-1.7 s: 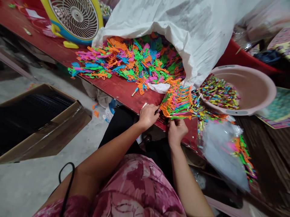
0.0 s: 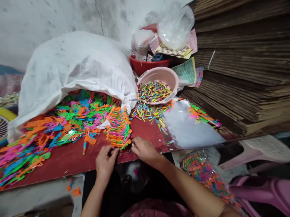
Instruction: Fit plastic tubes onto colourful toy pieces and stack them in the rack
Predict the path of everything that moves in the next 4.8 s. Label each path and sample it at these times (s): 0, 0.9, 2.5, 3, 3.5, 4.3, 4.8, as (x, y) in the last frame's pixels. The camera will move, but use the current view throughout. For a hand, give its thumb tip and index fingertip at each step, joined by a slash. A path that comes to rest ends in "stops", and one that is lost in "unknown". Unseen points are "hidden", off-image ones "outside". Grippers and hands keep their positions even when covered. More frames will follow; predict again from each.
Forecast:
black rack filled with colourful toy pieces: (119, 128) (136, 125) (137, 125) (139, 128) (142, 130) (134, 138) (130, 137)
orange and green toy pieces with tubes: hidden hidden (162, 145) (161, 137) (166, 136) (162, 139) (159, 146)
left hand: (117, 148)/(115, 152) (143, 145)/(139, 143) (142, 151)/(141, 149) unknown
right hand: (134, 144)/(133, 143) (170, 108)/(172, 109) (162, 153)/(160, 153) (164, 144)/(162, 143) (164, 144)/(166, 147) (157, 146)/(161, 151) (155, 150)/(155, 151)

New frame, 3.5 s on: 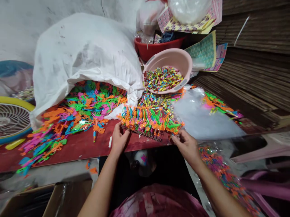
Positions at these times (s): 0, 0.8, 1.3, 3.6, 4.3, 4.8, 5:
black rack filled with colourful toy pieces: (149, 121) (141, 129) (136, 128) hidden (132, 120) (116, 121) (114, 123)
orange and green toy pieces with tubes: (174, 127) (170, 130) (167, 137) (161, 123) (164, 121) (158, 132) (157, 132)
left hand: (129, 129)/(125, 123) (126, 143)/(116, 135) (126, 143)/(116, 136) unknown
right hand: (172, 136)/(174, 138) (165, 137)/(169, 143) (162, 141)/(162, 142) (161, 141)/(159, 137) (169, 121)/(163, 118) (162, 128)/(154, 128) (158, 127)/(150, 130)

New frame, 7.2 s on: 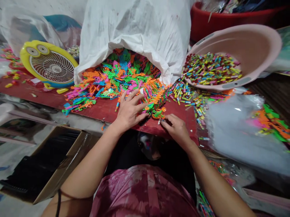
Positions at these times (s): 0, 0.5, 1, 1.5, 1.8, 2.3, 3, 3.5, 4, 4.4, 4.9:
orange and green toy pieces with tubes: (159, 113) (172, 107) (170, 109) stops
left hand: (148, 115)/(149, 105) (149, 114)/(145, 109) (140, 117)/(134, 108) (137, 115)/(132, 107) (138, 114)/(134, 108) unknown
right hand: (162, 121)/(162, 123) (173, 115)/(175, 117) (149, 117)/(149, 117) (149, 116)/(149, 119) (150, 116)/(150, 119) (152, 117)/(150, 118) (174, 114)/(176, 115) (164, 107)/(162, 107) (138, 104)/(142, 108) (136, 105)/(138, 110) (169, 117)/(167, 112)

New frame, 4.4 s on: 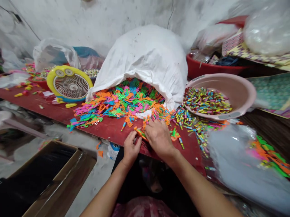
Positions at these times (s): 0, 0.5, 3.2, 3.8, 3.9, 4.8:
black rack filled with colourful toy pieces: (155, 119) (157, 126) (166, 129) (158, 125) (155, 123) (166, 122)
orange and green toy pieces with tubes: (175, 136) (177, 134) (178, 141) (177, 133) (176, 136) (168, 149)
left hand: (141, 137)/(141, 130) (145, 141)/(146, 140) (148, 125)/(152, 120) (149, 144)/(147, 147) (147, 141)/(143, 145) (168, 152)/(168, 140)
right hand: (146, 128)/(147, 132) (177, 143)/(174, 137) (186, 128)/(176, 123) (183, 140)/(183, 139) (185, 141)/(184, 140) (160, 143)/(159, 146)

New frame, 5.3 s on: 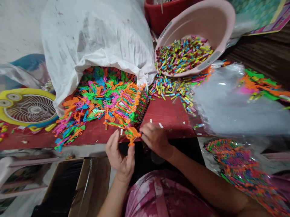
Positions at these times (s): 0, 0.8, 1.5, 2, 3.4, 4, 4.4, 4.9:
orange and green toy pieces with tubes: (132, 135) (167, 101) (167, 101) hidden hidden hidden hidden hidden
green and pink toy pieces with tubes: hidden (134, 118) (133, 113) (166, 100) (160, 107) stops
left hand: (130, 143)/(118, 133) (142, 135)/(142, 126) (141, 134)/(142, 125) (141, 133)/(140, 125) (129, 126)/(114, 120) (129, 127)/(114, 122) unknown
right hand: (143, 132)/(141, 133) (140, 125)/(138, 123) (138, 115)/(137, 117) (169, 105)/(172, 107) (142, 128)/(137, 126) (137, 133)/(131, 128) (137, 133)/(131, 128) (132, 131)/(131, 128)

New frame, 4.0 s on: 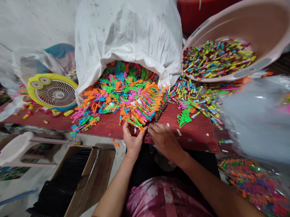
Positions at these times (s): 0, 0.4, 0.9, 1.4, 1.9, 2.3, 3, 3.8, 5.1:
orange toy piece with tube: hidden hidden (140, 126) (150, 127) (187, 121) (190, 115) stops
right hand: (153, 135)/(146, 129) (153, 135)/(146, 129) (148, 132)/(146, 129) (156, 132)/(153, 132) (197, 123)/(192, 127) (173, 133)/(167, 127) (149, 135)/(146, 134) (148, 137)/(144, 132) (148, 137)/(144, 135)

